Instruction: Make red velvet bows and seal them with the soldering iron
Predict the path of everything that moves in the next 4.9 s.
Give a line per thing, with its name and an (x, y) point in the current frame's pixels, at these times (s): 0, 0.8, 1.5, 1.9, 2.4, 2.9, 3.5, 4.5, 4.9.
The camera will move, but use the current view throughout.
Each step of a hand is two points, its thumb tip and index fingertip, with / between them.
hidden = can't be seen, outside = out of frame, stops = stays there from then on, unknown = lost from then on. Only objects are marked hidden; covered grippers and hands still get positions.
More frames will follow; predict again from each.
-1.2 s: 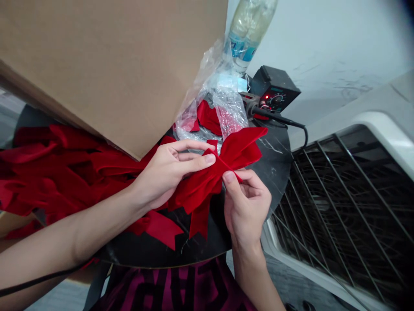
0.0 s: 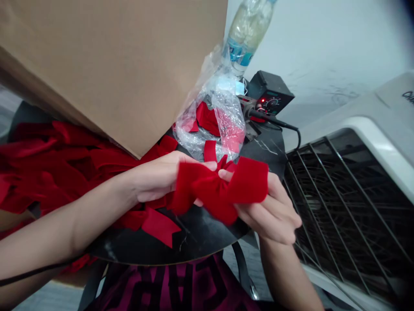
red velvet bow: (219, 183) (208, 163) (209, 178) (208, 186) (209, 179) (212, 172) (204, 161) (206, 162) (209, 156)
left hand: (221, 165)/(216, 184) (211, 159)/(210, 160) (218, 175)/(209, 163) (211, 190)/(205, 163) (214, 186)/(214, 165) (213, 182)/(212, 170) (209, 157)/(199, 152) (210, 159)/(195, 147) (210, 153)/(207, 150)

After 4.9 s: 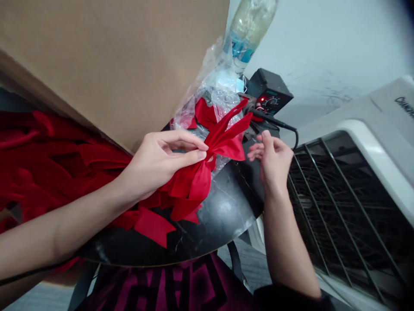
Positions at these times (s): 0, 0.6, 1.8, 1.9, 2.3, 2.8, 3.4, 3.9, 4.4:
red velvet bow: (209, 155) (205, 158) (198, 165) stops
black soldering iron: (268, 118) (272, 115) (246, 180) (246, 179) (248, 181) (248, 188) (243, 189) (243, 192) (266, 191)
left hand: (209, 153)/(207, 149) (202, 158)/(208, 152) (195, 163)/(203, 159) stops
right hand: (265, 128)/(257, 139) (269, 112)/(270, 112) (229, 175)/(234, 171) (229, 175)/(234, 172) (224, 177)/(231, 174) (230, 182)/(236, 181) (225, 183)/(226, 182) (220, 184)/(223, 181) (248, 177)/(255, 174)

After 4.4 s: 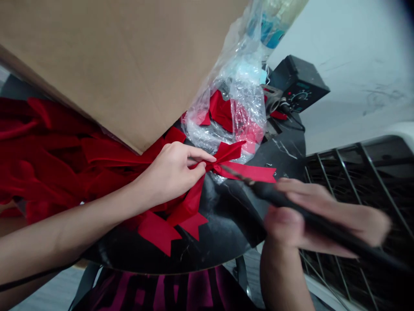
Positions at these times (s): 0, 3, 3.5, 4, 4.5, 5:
black soldering iron: (304, 214) (295, 116) stops
red velvet bow: hidden hidden (191, 184) (190, 174) stops
short red velvet strip: hidden hidden (234, 148) (221, 148) (210, 147) (210, 145)

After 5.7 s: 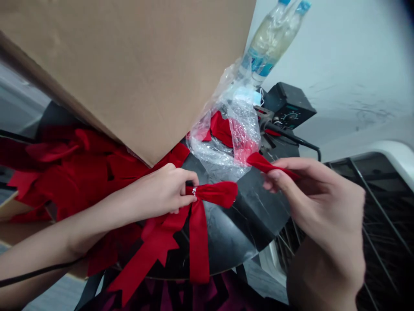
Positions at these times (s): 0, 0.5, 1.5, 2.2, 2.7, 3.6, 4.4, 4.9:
red velvet bow: (195, 193) (208, 190) (213, 189) (213, 186) (215, 185) (213, 181) stops
short red velvet strip: (270, 168) (240, 229) (218, 191) (215, 185) (217, 184) (213, 180) stops
left hand: (200, 197)/(200, 194) (217, 211)/(207, 175) (214, 197)/(205, 181) (212, 188)/(190, 185) (213, 185)/(189, 187) (205, 173)/(187, 179) (207, 170)/(186, 175) (209, 171)/(186, 176)
right hand: (268, 172)/(269, 168) (235, 222)/(238, 220) (219, 195)/(221, 193) (214, 189)/(223, 188) (220, 188)/(224, 189) (216, 187)/(223, 197) (215, 184)/(220, 189) (215, 184)/(221, 191)

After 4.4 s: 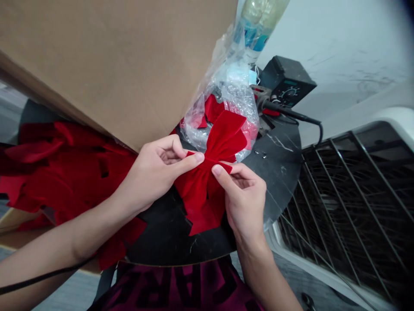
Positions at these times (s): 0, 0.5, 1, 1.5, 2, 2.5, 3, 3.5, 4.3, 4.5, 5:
red velvet bow: (210, 163) (211, 164) (210, 166) (212, 161) (212, 163) (215, 167) (216, 168) (214, 185) (205, 165) (208, 166) (202, 156)
short red velvet strip: (210, 162) (211, 163) (211, 165) (213, 161) (215, 164) (225, 171) (225, 176) hidden hidden hidden hidden
left hand: (204, 155)/(182, 162) (207, 156)/(183, 163) (209, 165)/(187, 162) (209, 157)/(193, 156) (211, 160)/(190, 153) (208, 170)/(207, 158) (211, 168)/(198, 154) (215, 181)/(216, 180) (206, 160)/(201, 165) (210, 166)/(204, 165) (207, 154)/(196, 154)
right hand: (214, 168)/(220, 173) (215, 169)/(221, 175) (215, 171)/(223, 180) (217, 169)/(223, 181) (217, 171)/(229, 184) (216, 173)/(227, 178) unknown

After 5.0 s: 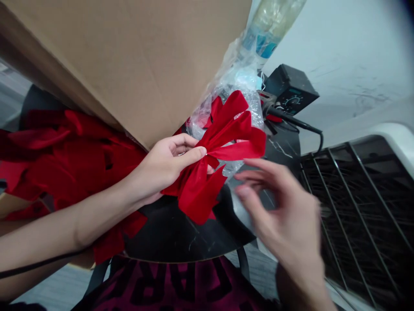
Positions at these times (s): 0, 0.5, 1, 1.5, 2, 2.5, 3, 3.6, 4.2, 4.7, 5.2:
red velvet bow: (210, 155) (210, 158) (210, 169) (211, 178) (209, 186) (210, 186) (210, 184) (210, 172) (207, 167) (210, 173) (212, 176)
left hand: (215, 153)/(204, 153) (206, 151)/(202, 156) (211, 166)/(204, 157) (214, 175)/(205, 165) (218, 184)/(206, 167) (214, 193)/(217, 169) (218, 183)/(221, 166) (216, 165)/(216, 160) (213, 162)/(206, 153) (214, 175)/(204, 154) (215, 178)/(204, 157)
right hand: (235, 183)/(249, 155) (229, 179)/(220, 169) (226, 200)/(213, 194) (225, 198)/(216, 190) (220, 191)/(211, 186) (216, 182)/(213, 181) (222, 184)/(215, 181) (225, 190)/(214, 192) (218, 190)/(205, 180) (225, 191)/(210, 181) (224, 202)/(219, 190)

